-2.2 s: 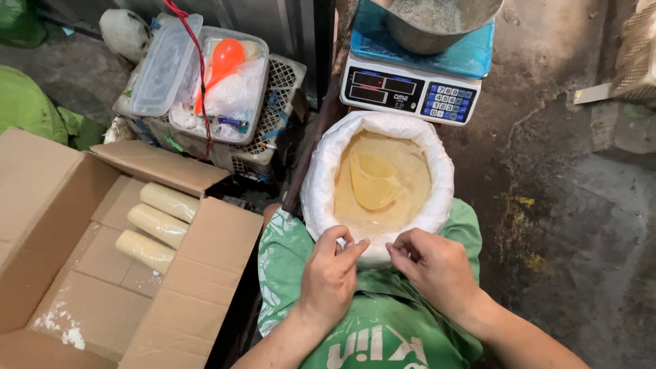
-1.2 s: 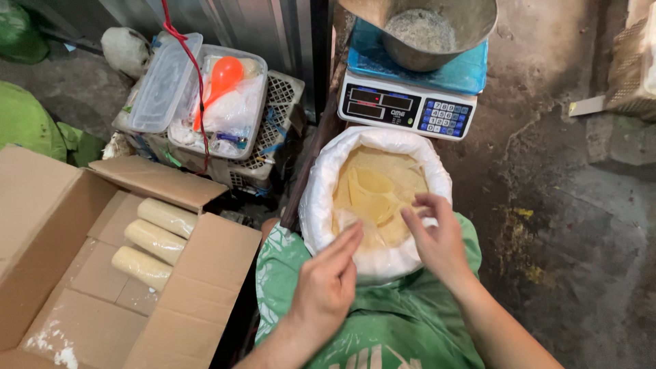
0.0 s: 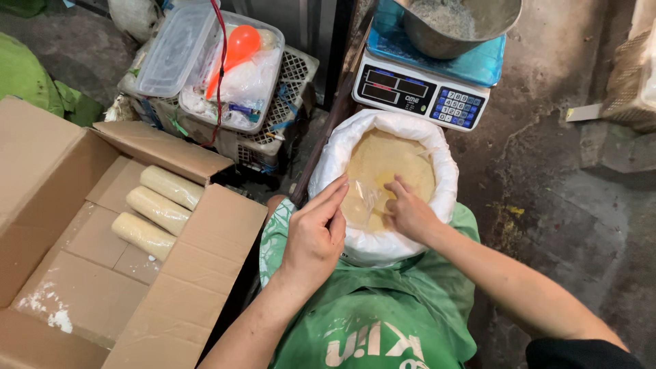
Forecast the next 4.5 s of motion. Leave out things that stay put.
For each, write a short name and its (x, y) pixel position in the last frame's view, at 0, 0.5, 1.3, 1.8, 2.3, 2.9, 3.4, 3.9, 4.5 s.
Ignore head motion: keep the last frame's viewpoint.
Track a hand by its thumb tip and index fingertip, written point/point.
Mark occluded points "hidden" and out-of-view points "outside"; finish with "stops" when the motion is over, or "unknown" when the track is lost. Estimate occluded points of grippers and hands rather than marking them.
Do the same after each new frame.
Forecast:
clear plastic bag: (358, 203) (363, 202) (378, 212) (378, 209) (379, 207) (391, 203) (393, 204) stops
translucent yellow scoop: (387, 203) (384, 213) (400, 177) (404, 175) (407, 180) (473, 200) (479, 207) stops
left hand: (339, 207)/(344, 183) (346, 207)/(350, 184) (359, 221)/(372, 199) (361, 215)/(374, 194) (360, 213)/(375, 194) (372, 202)/(386, 183) (382, 198)/(394, 182) stops
right hand: (387, 217)/(392, 215) (375, 224)/(383, 221) (411, 193)/(408, 206) (418, 190)/(415, 204) (425, 192)/(420, 204) (504, 195)/(496, 208) (501, 192)/(496, 205) (499, 189)/(499, 204) (489, 188)/(496, 198)

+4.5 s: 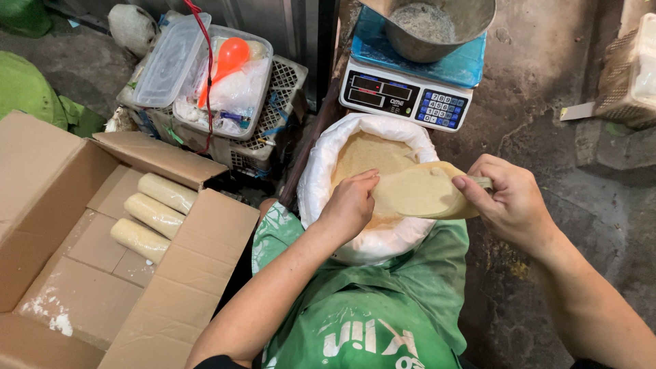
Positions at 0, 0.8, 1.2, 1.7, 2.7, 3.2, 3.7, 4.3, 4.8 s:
clear plastic bag: (377, 203) (380, 203) (382, 204) (383, 204) (386, 204) (385, 204) (383, 203) (381, 196) (376, 186)
translucent yellow scoop: (423, 191) (421, 190) (421, 188) (418, 188) (412, 195) (407, 198) (401, 199) (405, 189) (429, 177)
left hand: (367, 195)/(377, 178) (371, 196)/(381, 179) (372, 197)/(383, 179) (373, 197)/(384, 180) (374, 199)/(388, 183) (374, 203)/(384, 194) (372, 197)/(387, 185) (369, 191)/(379, 173) (362, 184)/(373, 166)
right hand: (457, 180)/(465, 191) (443, 179)/(461, 185) (437, 181)/(463, 182) (427, 183)/(463, 184) (401, 187)/(435, 183) (389, 189)/(425, 184) (383, 189)/(422, 184) (388, 183)/(428, 182) (458, 159)/(462, 177)

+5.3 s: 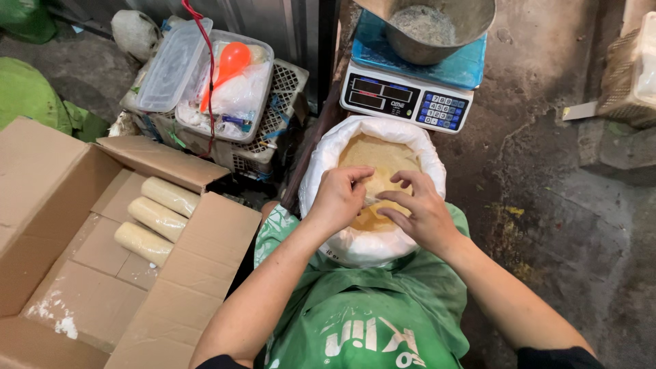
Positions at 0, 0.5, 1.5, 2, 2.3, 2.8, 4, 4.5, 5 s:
clear plastic bag: (373, 196) (370, 199) (395, 184) (391, 185) (395, 185) (397, 186) (414, 174) (408, 172) (421, 113)
left hand: (361, 184)/(372, 172) (348, 158)/(355, 145) (370, 187)/(384, 188) (345, 177)/(361, 178) (361, 181)/(373, 179) (346, 185)/(353, 185) (404, 209)/(379, 162) (415, 218)/(395, 197) (378, 202)/(369, 191)
right hand: (383, 212)/(384, 196) (390, 210)/(385, 204) (417, 192)/(415, 184) (426, 196)/(425, 189) (424, 198)/(422, 193) (429, 193)/(429, 188) (423, 181)/(425, 176) (436, 162)/(436, 162) (451, 77)/(454, 76)

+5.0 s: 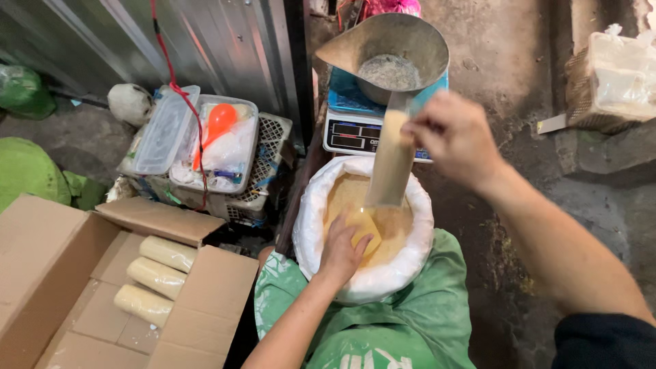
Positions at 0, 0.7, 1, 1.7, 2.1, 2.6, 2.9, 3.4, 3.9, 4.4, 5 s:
clear plastic bag: (393, 156) (399, 53) (403, 60) stops
small white plastic spoon: hidden hidden hidden hidden hidden (404, 189) (444, 101) (426, 46) (418, 55) (419, 51) (417, 142)
left hand: (368, 238)/(359, 229) (371, 230)/(367, 211) (373, 229)/(364, 207) (386, 218)/(386, 196) (332, 191)/(357, 180) (357, 183)/(356, 177) (363, 143)/(353, 127) (396, 91)/(389, 60) (389, 95)/(388, 63) (367, 102)/(368, 75) (348, 126)/(349, 103)
right hand: (410, 127)/(412, 126) (407, 40)/(415, 40) (406, 66)/(418, 42) (395, 204)/(371, 193) (379, 209)/(380, 185) (403, 189)/(400, 182) (459, 106)/(459, 103) (432, 47)/(431, 40) (439, 49)/(432, 50) (444, 44)/(438, 47) (442, 137)/(434, 138)

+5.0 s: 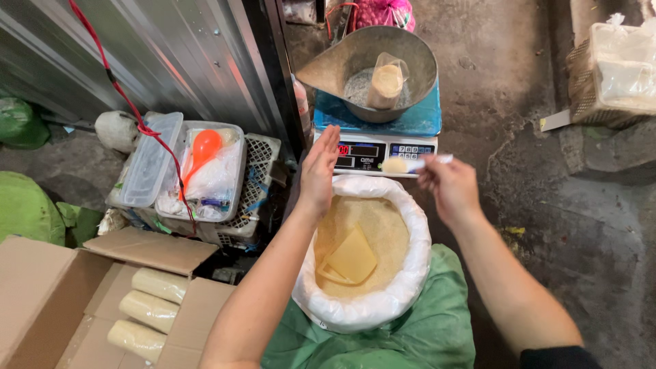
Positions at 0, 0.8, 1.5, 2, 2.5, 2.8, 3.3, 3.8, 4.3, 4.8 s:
clear plastic bag: (386, 83) (386, 83) (386, 83) (384, 84) (377, 88) (302, 261) outside outside outside outside
small white plastic spoon: (406, 165) (401, 215) hidden hidden hidden hidden hidden hidden hidden hidden
left hand: (331, 153)/(331, 128) (344, 225)/(343, 213) (374, 210)/(373, 207) (373, 234)/(364, 215) (351, 253)/(335, 222) (272, 311)/(250, 273) outside outside outside outside
right hand: (431, 159)/(423, 160) (395, 221)/(403, 196) (392, 159)/(411, 128) (401, 88)/(400, 84) (409, 51)/(411, 50) (323, 226)/(315, 218) outside outside outside outside/(258, 363)

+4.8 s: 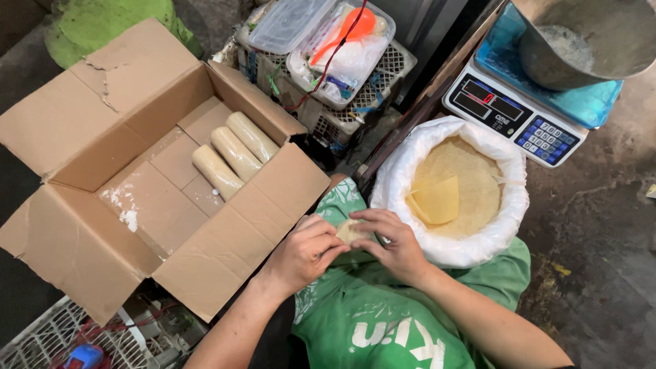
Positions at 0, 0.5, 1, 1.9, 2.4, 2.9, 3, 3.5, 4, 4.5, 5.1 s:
clear plastic bag: (350, 232) (348, 232) (351, 238) (350, 238) (354, 234) (351, 258) (352, 263) (358, 232) (363, 249) (356, 235) (353, 218)
left hand: (344, 250)/(338, 248) (350, 242)/(353, 223) (349, 234)/(355, 228) (369, 233)/(356, 213) (370, 247)/(353, 212) (362, 283)/(378, 250) (369, 277)/(379, 251) (374, 240)/(358, 205) (372, 271)/(380, 246) (361, 243)/(358, 213) (338, 203)/(343, 200)
right hand: (356, 246)/(355, 229) (357, 239)/(359, 237) (359, 237)/(348, 219) (357, 234)/(347, 230) (362, 232)/(356, 226) (364, 254)/(356, 250) (365, 251)/(358, 248) (367, 230)/(361, 224) (371, 251)/(366, 249) (361, 235)/(360, 231) (373, 234)/(388, 204)

